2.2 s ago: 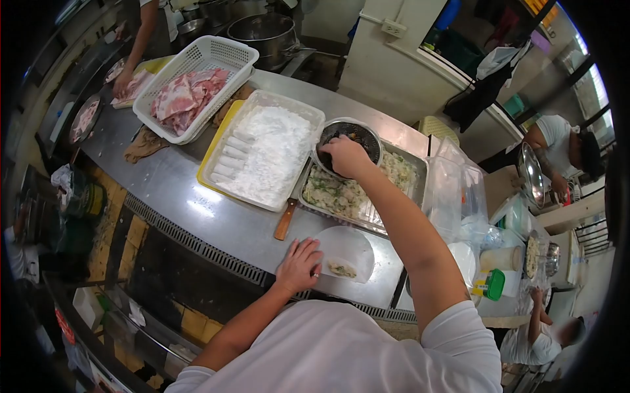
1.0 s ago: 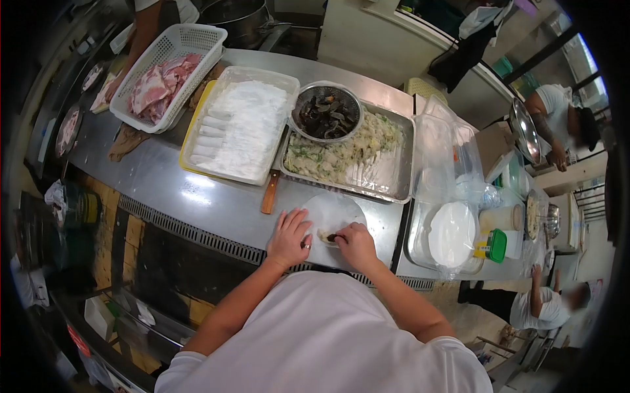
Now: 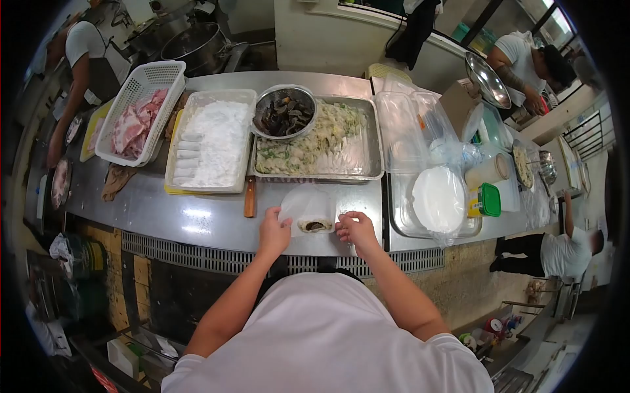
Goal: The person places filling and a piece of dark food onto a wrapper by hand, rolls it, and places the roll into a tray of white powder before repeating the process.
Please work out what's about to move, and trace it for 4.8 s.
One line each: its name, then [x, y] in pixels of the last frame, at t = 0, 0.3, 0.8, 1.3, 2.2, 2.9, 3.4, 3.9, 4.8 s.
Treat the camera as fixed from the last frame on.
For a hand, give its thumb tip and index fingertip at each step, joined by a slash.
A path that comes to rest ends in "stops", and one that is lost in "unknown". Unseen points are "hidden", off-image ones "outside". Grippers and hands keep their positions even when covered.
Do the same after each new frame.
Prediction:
round translucent wrapper: [307, 209] [310, 208] [314, 213] [313, 218] [316, 232] stops
left hand: [287, 219]/[281, 215] [294, 235]/[290, 236] [313, 240]/[313, 235] [306, 246]/[306, 225] [309, 255]/[315, 245] [311, 240]/[312, 230] [311, 233]/[314, 223] stops
right hand: [339, 217]/[340, 219] [334, 229]/[339, 233] [326, 235]/[328, 233] [318, 240]/[317, 236] [325, 256]/[321, 244] [322, 244]/[319, 235] [321, 237]/[320, 224] [349, 189]/[347, 174] [329, 223]/[308, 211]

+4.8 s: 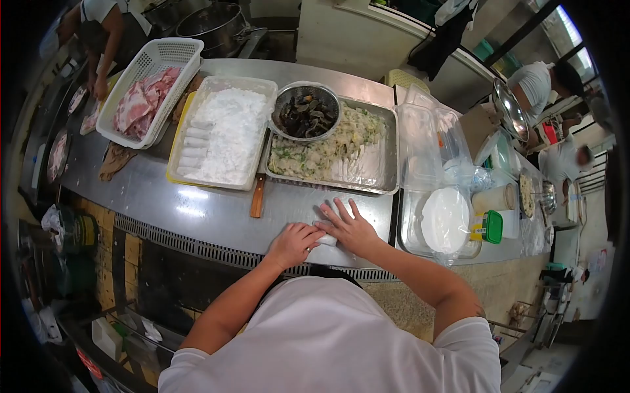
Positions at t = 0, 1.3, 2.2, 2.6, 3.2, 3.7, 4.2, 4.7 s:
round translucent wrapper: [326, 239] [317, 220] [202, 106] [198, 119] [205, 119] stops
left hand: [316, 245]/[324, 234] [311, 223]/[309, 206] [291, 231]/[283, 215] [290, 230]/[282, 214] [293, 234]/[287, 217] [340, 250]/[343, 234] [339, 250]/[343, 234] [352, 250]/[356, 231]
right hand: [337, 233]/[318, 218] [323, 231]/[323, 211] [205, 112]/[205, 104] [198, 116]/[201, 111] [312, 221]/[314, 216] [415, 243]/[423, 233] [428, 240]/[431, 241] [431, 239]/[437, 245]

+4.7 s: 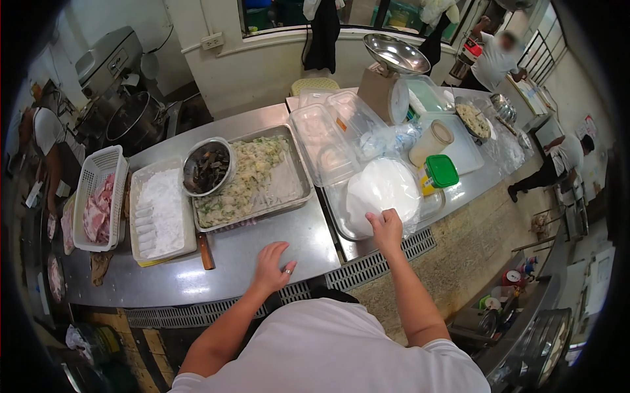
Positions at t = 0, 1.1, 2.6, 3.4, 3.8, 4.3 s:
round translucent wrapper: [381, 195] [347, 222] [256, 245] stops
left hand: [293, 263]/[287, 245] [313, 248]/[325, 224] [273, 282]/[270, 264] [255, 267]/[249, 258] stops
right hand: [369, 218]/[379, 221] [333, 256]/[329, 248] [300, 269]/[301, 251] [264, 180]/[260, 169] [263, 198]/[260, 197] [252, 204]/[255, 207]

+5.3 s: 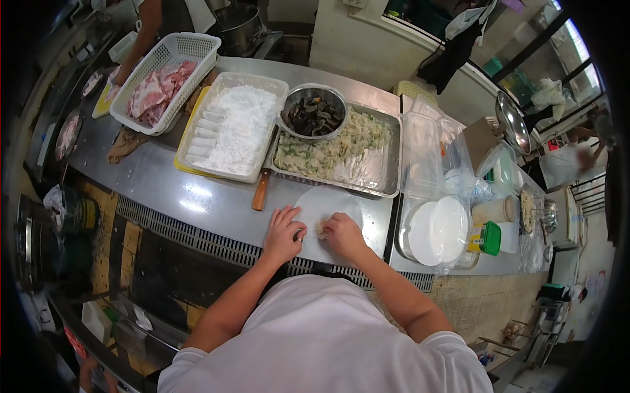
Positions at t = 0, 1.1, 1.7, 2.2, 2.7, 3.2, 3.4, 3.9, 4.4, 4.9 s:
left hand: [300, 233]/[302, 230] [301, 233]/[302, 230] [300, 233]/[302, 230] [300, 233]/[302, 229] [301, 231]/[301, 224] [302, 230]/[299, 215] stops
right hand: [327, 232]/[326, 229] [338, 233]/[335, 228] [340, 234]/[339, 228] [322, 234]/[323, 230] [356, 213]/[352, 207] [355, 168]/[353, 163] [339, 124]/[336, 118] [312, 109]/[309, 106] [311, 117]/[310, 115] [309, 120]/[307, 121]

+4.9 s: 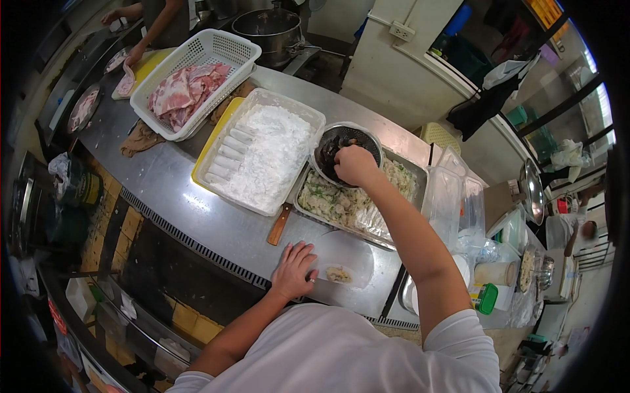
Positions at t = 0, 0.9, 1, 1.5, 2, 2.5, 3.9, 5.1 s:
dark food piece: hidden hidden hidden [352, 148] [351, 209] [340, 271] [339, 275] hidden
left hand: [314, 272]/[314, 257] [314, 272]/[314, 258] [314, 272]/[314, 258] [314, 272]/[314, 259] [314, 272]/[314, 260] [315, 272]/[315, 261] [315, 260]/[311, 247] [332, 291]/[334, 287]
right hand: [343, 164]/[340, 163] [363, 153]/[359, 149] [363, 158]/[358, 155] [358, 161]/[356, 156] [351, 211]/[353, 203] [345, 272]/[344, 265] [370, 271]/[373, 263] [345, 292]/[349, 290]

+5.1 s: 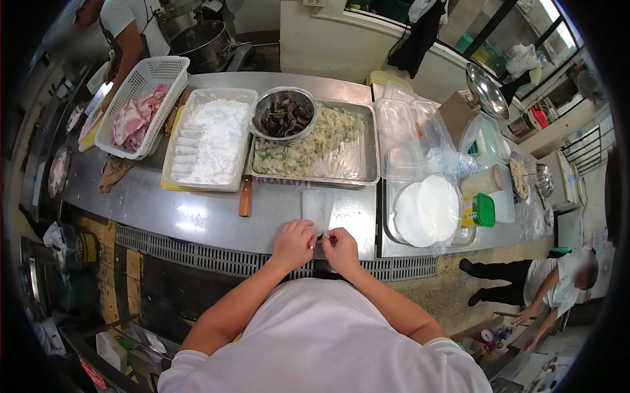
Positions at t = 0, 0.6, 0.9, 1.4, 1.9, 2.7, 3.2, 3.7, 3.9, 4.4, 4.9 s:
round translucent wrapper: [317, 212] [314, 219] [317, 236] [317, 232] [315, 233] [319, 230] stops
left hand: [311, 242]/[310, 237] [309, 254]/[315, 226] [309, 262]/[316, 243] [313, 240]/[313, 238] [308, 245]/[312, 236] [312, 239]/[315, 226] stops
right hand: [325, 239]/[329, 237] [321, 246]/[319, 233] [324, 263]/[322, 245] [322, 244]/[323, 237] [320, 244]/[321, 238] [325, 234]/[326, 214] [335, 197]/[341, 186] [307, 191]/[303, 177] [316, 192]/[305, 178] [334, 224]/[314, 213] [325, 241]/[321, 228]

